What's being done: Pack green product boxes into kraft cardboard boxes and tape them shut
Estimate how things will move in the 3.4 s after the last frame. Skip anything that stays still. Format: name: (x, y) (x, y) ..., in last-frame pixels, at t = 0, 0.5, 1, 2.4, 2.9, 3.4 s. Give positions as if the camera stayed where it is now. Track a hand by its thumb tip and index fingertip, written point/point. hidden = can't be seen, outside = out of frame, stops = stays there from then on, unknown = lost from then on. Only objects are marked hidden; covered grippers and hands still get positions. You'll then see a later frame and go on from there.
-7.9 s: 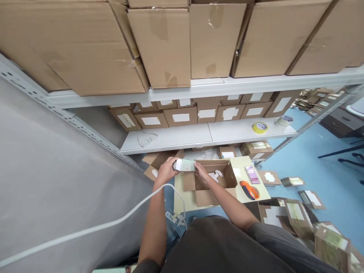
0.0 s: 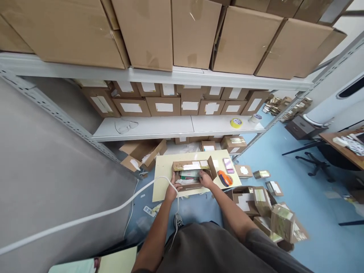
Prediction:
left hand: (183, 185)/(183, 188) (169, 184)/(165, 177) (171, 193)/(177, 181) (182, 173)/(177, 169) unknown
right hand: (200, 178)/(196, 174) (198, 167)/(195, 158) (210, 172)/(210, 163) (210, 175)/(210, 168) (229, 177)/(227, 174) (224, 179)/(224, 176)

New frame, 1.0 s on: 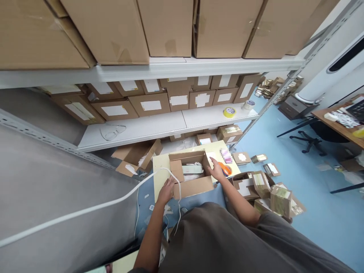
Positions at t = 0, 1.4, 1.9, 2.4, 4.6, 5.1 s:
orange and blue tape dispenser: (225, 168) (225, 168) (224, 165) (222, 165) (203, 165) (201, 166)
left hand: (172, 192)/(177, 179) (181, 171)/(176, 167) unknown
right hand: (208, 166)/(208, 157) (209, 169)/(208, 162) (228, 168)/(226, 164) (223, 170)/(223, 167) (203, 165)/(211, 165) (199, 166)/(206, 166)

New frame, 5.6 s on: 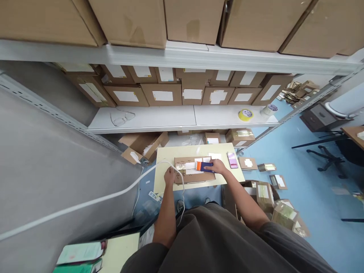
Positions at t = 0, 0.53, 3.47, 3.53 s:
kraft cardboard box: (194, 170) (195, 170) (177, 169) (175, 169)
orange and blue tape dispenser: (205, 167) (229, 163) (175, 165) (173, 164)
left hand: (173, 167)/(173, 168) (176, 165)/(175, 168) (153, 163)/(158, 168) (154, 163)/(159, 169)
right hand: (204, 167)/(210, 168) (225, 165)/(232, 165) (172, 164)/(181, 164) (170, 165)/(179, 164)

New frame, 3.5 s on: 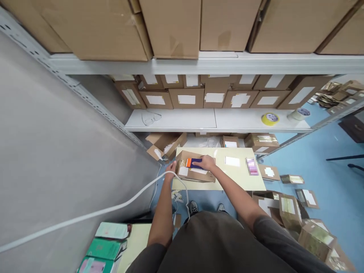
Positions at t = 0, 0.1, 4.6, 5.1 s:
kraft cardboard box: (196, 168) (195, 167) (212, 169) (212, 168)
orange and blue tape dispenser: (194, 163) (193, 162) (245, 178) (245, 179)
left hand: (174, 160)/(178, 165) (175, 160)/(179, 165) (204, 163)/(203, 167) (204, 163)/(202, 167)
right hand: (192, 162)/(200, 163) (189, 163)/(198, 163) (242, 178)/(244, 180) (226, 174)/(224, 168)

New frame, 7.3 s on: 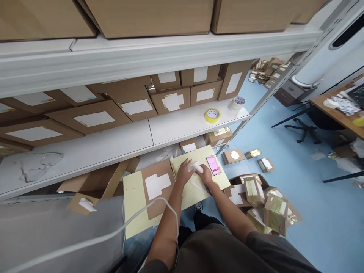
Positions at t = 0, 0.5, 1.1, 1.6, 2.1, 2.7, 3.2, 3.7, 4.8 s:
stack of white labels: (196, 167) (192, 174) (189, 181) (193, 182) (192, 184) (192, 174) (195, 182) stops
single white label: hidden hidden (172, 188) (176, 190) (177, 192) (173, 189) (168, 188) (168, 193) (181, 198)
left hand: (194, 170)/(192, 162) (185, 175)/(189, 175) (179, 185)/(178, 178) (187, 186)/(175, 188) (186, 188)/(177, 189) (169, 180)/(166, 189) (159, 180)/(161, 189) (159, 184)/(160, 194) (182, 194)/(182, 194)
right hand: (196, 169)/(198, 166) (202, 176)/(196, 163) (182, 180)/(185, 179) (185, 181)/(189, 179) (186, 182)/(189, 180) (187, 174)/(186, 167) (182, 199)/(184, 200) (181, 203)/(184, 202) (186, 199)/(187, 198)

